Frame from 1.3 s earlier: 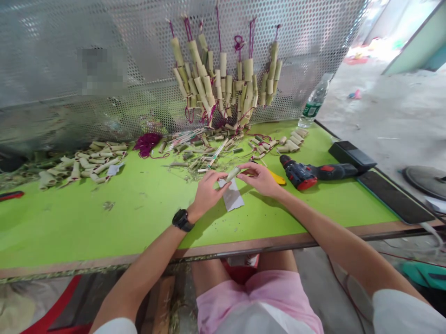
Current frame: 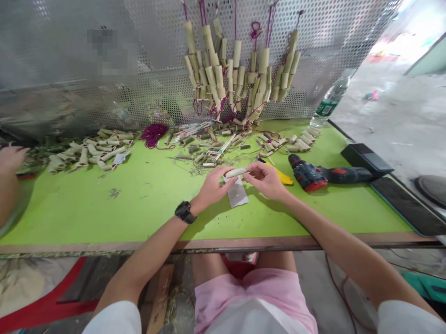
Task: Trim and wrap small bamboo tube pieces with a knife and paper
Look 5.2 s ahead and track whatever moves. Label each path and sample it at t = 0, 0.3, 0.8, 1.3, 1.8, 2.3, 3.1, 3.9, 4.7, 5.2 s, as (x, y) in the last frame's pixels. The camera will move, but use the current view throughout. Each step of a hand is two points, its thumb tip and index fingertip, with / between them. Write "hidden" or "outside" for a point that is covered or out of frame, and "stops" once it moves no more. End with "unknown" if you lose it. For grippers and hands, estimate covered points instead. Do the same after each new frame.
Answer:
small bamboo tube: (235, 173) (229, 171) (222, 172) (222, 171) (224, 175) (224, 177) (222, 173) hidden (225, 176) (225, 176)
yellow utility knife: (282, 176) (276, 171) (269, 165) (249, 180) (248, 181) (246, 181) (251, 176) (247, 181) (252, 173) (249, 179)
left hand: (239, 177)/(237, 172) (234, 172)/(231, 181) (232, 173)/(225, 175) (235, 179)/(228, 175) (244, 182)/(231, 183) (245, 177)/(230, 188) (243, 178)/(225, 183) unknown
right hand: (241, 176)/(244, 174) (251, 169)/(250, 161) (263, 163)/(268, 161) (240, 184)/(236, 176) (241, 183)/(234, 174) (239, 182)/(235, 174) (244, 176)/(239, 170) (240, 181)/(237, 178) (244, 172)/(242, 169) (241, 180)/(238, 179)

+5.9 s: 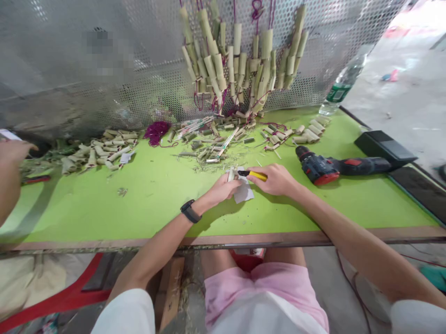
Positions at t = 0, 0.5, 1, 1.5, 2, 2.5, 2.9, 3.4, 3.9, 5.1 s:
small bamboo tube: (231, 175) (237, 175) (236, 177) (237, 179) (232, 178) (233, 174) (240, 177) (242, 175) (240, 173) (240, 177)
yellow utility knife: (256, 175) (267, 156) (255, 170) (261, 163) (260, 167) (270, 164) (282, 165) stops
left hand: (249, 181)/(236, 182) (252, 184)/(238, 184) (248, 181)/(249, 178) (249, 182)/(241, 186) (235, 164)/(234, 182) (233, 163)/(238, 177) (244, 172)/(241, 179) (248, 174)/(243, 178) (246, 173)/(238, 174) (243, 174)/(239, 183)
right hand: (248, 176)/(247, 175) (258, 154)/(259, 151) (240, 173)/(242, 174) (247, 164)/(254, 170) (249, 169)/(247, 165) (255, 160)/(253, 158) (243, 173)/(238, 169) (246, 170)/(243, 173) (246, 168)/(242, 170) (243, 171)/(245, 178)

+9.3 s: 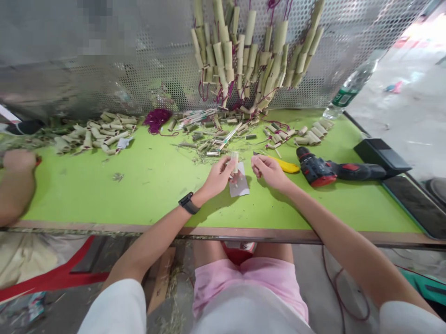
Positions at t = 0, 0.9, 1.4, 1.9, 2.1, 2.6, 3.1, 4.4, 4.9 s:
left hand: (237, 158)/(238, 164) (238, 165)/(239, 165) (242, 165)/(239, 169) (240, 166)/(236, 172) (234, 159)/(234, 167) (229, 156)/(231, 154) (238, 166)/(237, 161) (236, 159)/(239, 160) (240, 164)/(246, 161)
right hand: (251, 157)/(255, 170) (246, 165)/(249, 162) (245, 165)/(249, 164) (241, 167)/(247, 166) (241, 168)/(247, 167) (248, 164)/(250, 160) (248, 164)/(249, 157) (241, 178)/(235, 162) (239, 179)/(237, 162)

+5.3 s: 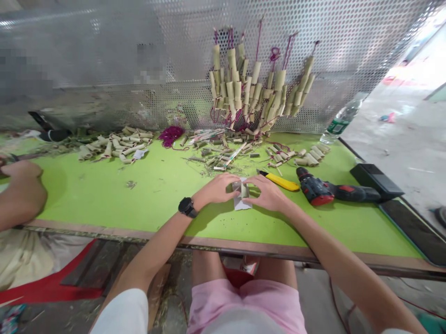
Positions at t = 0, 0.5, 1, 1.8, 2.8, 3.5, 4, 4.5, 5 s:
small bamboo tube: (244, 188) (247, 191) (246, 188) (244, 191) (247, 181) (243, 185) (245, 184) (241, 191) (250, 179)
left hand: (242, 194)/(243, 185) (242, 206)/(242, 184) (242, 208)/(239, 181) (243, 207)/(239, 181) (242, 210)/(239, 181) stops
right hand: (242, 200)/(241, 186) (243, 198)/(243, 189) (240, 192)/(242, 186) (243, 194)/(239, 187) (241, 190)/(243, 185) (241, 189)/(245, 184) (239, 191)/(245, 186) (240, 193)/(244, 187) (244, 186)/(248, 184)

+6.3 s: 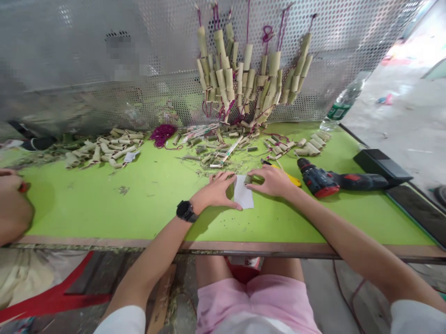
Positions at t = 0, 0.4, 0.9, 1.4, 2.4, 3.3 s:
small bamboo tube: (248, 180) (246, 187) (249, 185) (244, 200) (246, 178) (246, 175)
left hand: (243, 212)/(239, 179) (243, 213)/(240, 180) (242, 212)/(240, 179) (242, 214)/(240, 179) (247, 182)/(246, 179) (240, 175)/(237, 175)
right hand: (244, 189)/(245, 180) (244, 194)/(244, 183) (246, 196)/(244, 186) (247, 203)/(243, 193) (251, 169)/(248, 184) (254, 177)/(251, 174)

